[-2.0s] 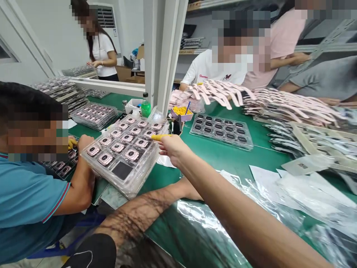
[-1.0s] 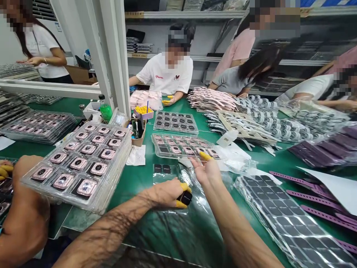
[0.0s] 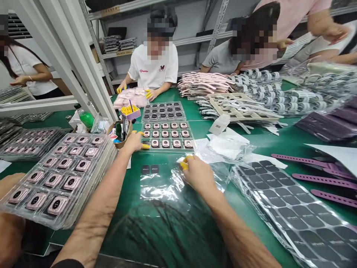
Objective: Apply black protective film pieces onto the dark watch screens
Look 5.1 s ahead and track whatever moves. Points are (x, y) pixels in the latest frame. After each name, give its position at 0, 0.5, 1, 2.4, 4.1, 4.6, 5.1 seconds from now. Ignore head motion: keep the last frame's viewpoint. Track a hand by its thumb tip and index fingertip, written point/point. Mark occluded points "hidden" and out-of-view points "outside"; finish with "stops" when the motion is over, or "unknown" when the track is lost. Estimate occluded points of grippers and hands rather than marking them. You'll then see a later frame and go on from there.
pink smartwatch body: (155, 144) (155, 143) (161, 170) (154, 162) (146, 160) stops
black protective film piece: (155, 169) (155, 169) hidden hidden (160, 167) (163, 168) (166, 169)
left hand: (147, 146)/(145, 136) (154, 144)/(156, 145) (170, 173)/(164, 171) (160, 169)/(155, 159) (153, 161)/(145, 157) (154, 164)/(145, 158) (151, 163)/(143, 158)
right hand: (187, 167)/(185, 166) (184, 163)/(183, 159) (171, 172)/(165, 170) (173, 162)/(176, 159) (156, 169)/(161, 162) (158, 167)/(157, 164) (158, 186)/(156, 185)

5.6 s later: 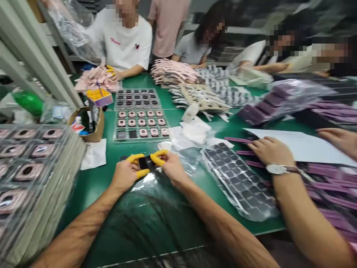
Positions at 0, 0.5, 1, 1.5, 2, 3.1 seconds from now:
black protective film piece: (149, 162) (144, 166) stops
right hand: (150, 158)/(152, 157) (144, 163)/(148, 163) stops

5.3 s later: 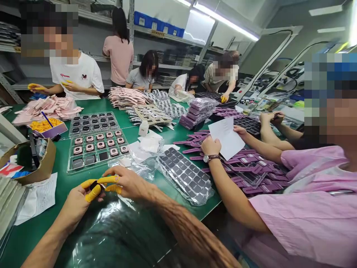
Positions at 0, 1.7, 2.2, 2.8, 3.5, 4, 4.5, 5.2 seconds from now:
pink smartwatch body: (95, 186) (90, 180) (60, 178) (63, 179) (104, 190) (109, 188) (109, 190) (92, 168)
black protective film piece: hidden hidden (75, 199) (72, 215) (102, 184) (103, 187) (102, 189) (89, 167)
clear backing sheet: (114, 220) (114, 220) (114, 220) (114, 220) (114, 220) (114, 220) (114, 220) (103, 223)
left hand: (103, 189)/(102, 187) (94, 186)/(88, 177) (65, 183)/(56, 177) (69, 183)/(57, 177) (109, 196)/(106, 183) (114, 198)/(110, 183) (113, 198)/(110, 184) (105, 173)/(99, 162)
right hand: (107, 189)/(100, 183) (121, 173)/(123, 167) (86, 196)/(85, 191) (86, 209)/(84, 211) (109, 184)/(113, 177) (108, 184)/(113, 182) (107, 186)/(113, 184) (93, 223)/(88, 211)

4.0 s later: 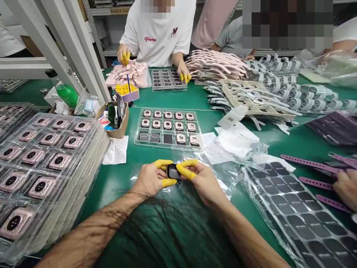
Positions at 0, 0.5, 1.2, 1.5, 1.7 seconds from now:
pink smartwatch body: (173, 171) (172, 173) (160, 142) (165, 137) (167, 137)
black protective film piece: (175, 171) (172, 173) (160, 142) (165, 137) (167, 137)
left hand: (177, 185)/(173, 165) (175, 184)/(173, 166) (172, 153)/(167, 138) (169, 142)/(166, 133) (169, 132)/(167, 132)
right hand: (177, 169)/(178, 167) (175, 170)/(177, 169) (153, 196)/(149, 181) unknown

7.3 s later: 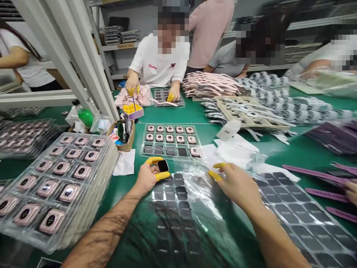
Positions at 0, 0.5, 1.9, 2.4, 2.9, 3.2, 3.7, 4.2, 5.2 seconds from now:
pink smartwatch body: (163, 166) (168, 171) (167, 171) (168, 170) (168, 172) (172, 177) (175, 179) (175, 180) (163, 162)
black protective film piece: hidden hidden (178, 179) (177, 178) (176, 177) (175, 177) (175, 179) (175, 180) (163, 162)
left hand: (170, 174)/(160, 160) (175, 182)/(169, 165) (175, 178)/(167, 164) (175, 180)/(169, 166) (174, 180)/(169, 166) (177, 186)/(174, 170) (177, 189)/(177, 173) (178, 190)/(177, 174) (172, 167)/(165, 153)
right hand: (215, 172)/(214, 169) (187, 181)/(188, 179) (182, 179)/(176, 171) (181, 180)/(172, 179) unknown

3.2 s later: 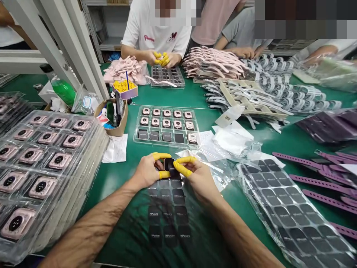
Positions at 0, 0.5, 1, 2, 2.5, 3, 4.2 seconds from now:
pink smartwatch body: (168, 165) (171, 167) (171, 167) (159, 148) hidden hidden (183, 136)
pink smartwatch body: (192, 138) (192, 138) (192, 138) (192, 138) (192, 138) (178, 133) (166, 157)
black protective film piece: (172, 165) (172, 167) (171, 167) (159, 148) hidden hidden (183, 136)
left hand: (172, 174)/(170, 157) (173, 176)/(173, 160) (173, 177)/(173, 161) (170, 154)/(162, 139) (191, 138)/(193, 134) (186, 136)/(187, 134) (174, 165)/(166, 152)
right hand: (175, 166)/(177, 162) (173, 164)/(176, 163) (173, 164)/(175, 163) (165, 172)/(163, 167) (162, 174)/(161, 168) (172, 171)/(166, 168) (196, 157)/(196, 152)

